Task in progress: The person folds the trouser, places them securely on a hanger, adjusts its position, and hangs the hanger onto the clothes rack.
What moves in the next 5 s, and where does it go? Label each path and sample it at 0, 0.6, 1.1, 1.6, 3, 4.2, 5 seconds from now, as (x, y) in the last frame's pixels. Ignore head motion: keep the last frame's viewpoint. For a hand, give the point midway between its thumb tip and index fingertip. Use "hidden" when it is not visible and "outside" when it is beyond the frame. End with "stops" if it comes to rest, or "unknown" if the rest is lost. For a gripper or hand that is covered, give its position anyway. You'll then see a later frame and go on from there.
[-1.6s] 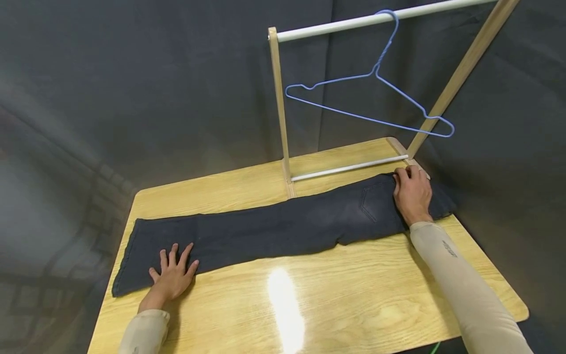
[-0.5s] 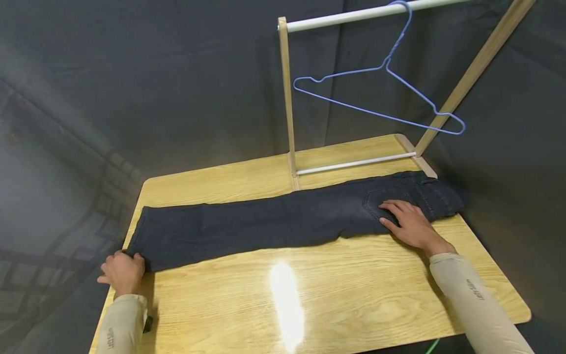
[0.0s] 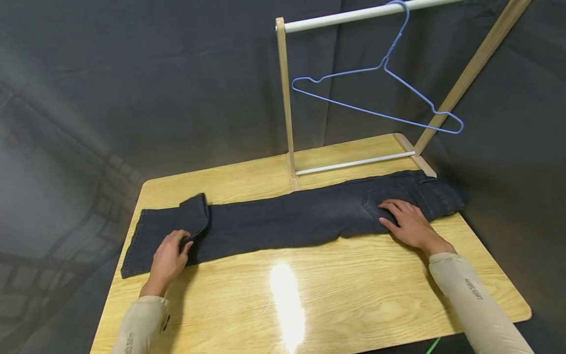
left hand: (184, 239) (122, 254) (122, 259) (189, 236) (255, 253) (282, 240) (276, 232)
right hand: (386, 215) (386, 216) (386, 215) (380, 217) (321, 191) (342, 226) (321, 225)

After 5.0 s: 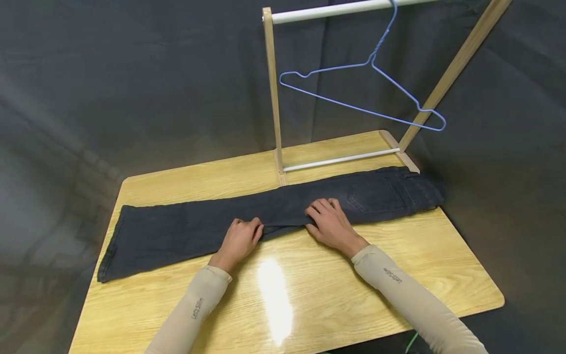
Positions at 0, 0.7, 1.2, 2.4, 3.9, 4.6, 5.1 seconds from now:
left hand: (263, 229) (265, 236) (266, 235) (267, 202) (271, 247) (268, 246) (231, 224)
right hand: (309, 221) (327, 214) (347, 218) (351, 233) (347, 198) (350, 175) (360, 178)

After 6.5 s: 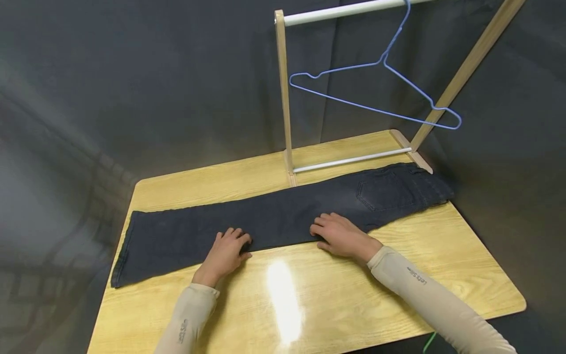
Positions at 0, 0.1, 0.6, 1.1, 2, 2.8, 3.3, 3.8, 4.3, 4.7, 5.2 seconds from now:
dark denim trousers: (287, 216) (286, 218) (286, 217) (285, 216) (283, 220) (282, 220) (282, 223) (284, 228) stops
left hand: (252, 253) (247, 254) (228, 258) (173, 244) (166, 247) (168, 247) (168, 246) (229, 244) stops
right hand: (319, 243) (321, 241) (357, 235) (365, 230) (393, 180) (389, 163) (392, 180) (393, 184) (406, 182) (417, 183) unknown

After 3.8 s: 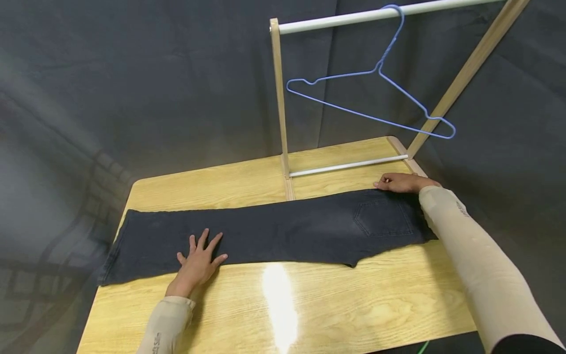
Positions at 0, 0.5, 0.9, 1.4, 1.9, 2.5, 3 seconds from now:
right hand: (388, 190) (401, 189) (412, 190) unknown

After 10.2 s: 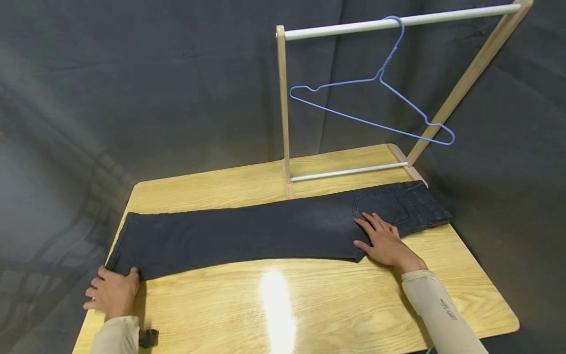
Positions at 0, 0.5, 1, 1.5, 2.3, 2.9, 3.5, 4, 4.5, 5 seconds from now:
dark denim trousers: (283, 229) (283, 228) (283, 228) (284, 229) (290, 228) (297, 227) (299, 227) (301, 227) (301, 227) (301, 221)
left hand: (111, 272) (107, 270) (113, 251) (117, 245) (162, 230) (208, 223) (230, 207) (265, 246) (263, 245) (255, 263)

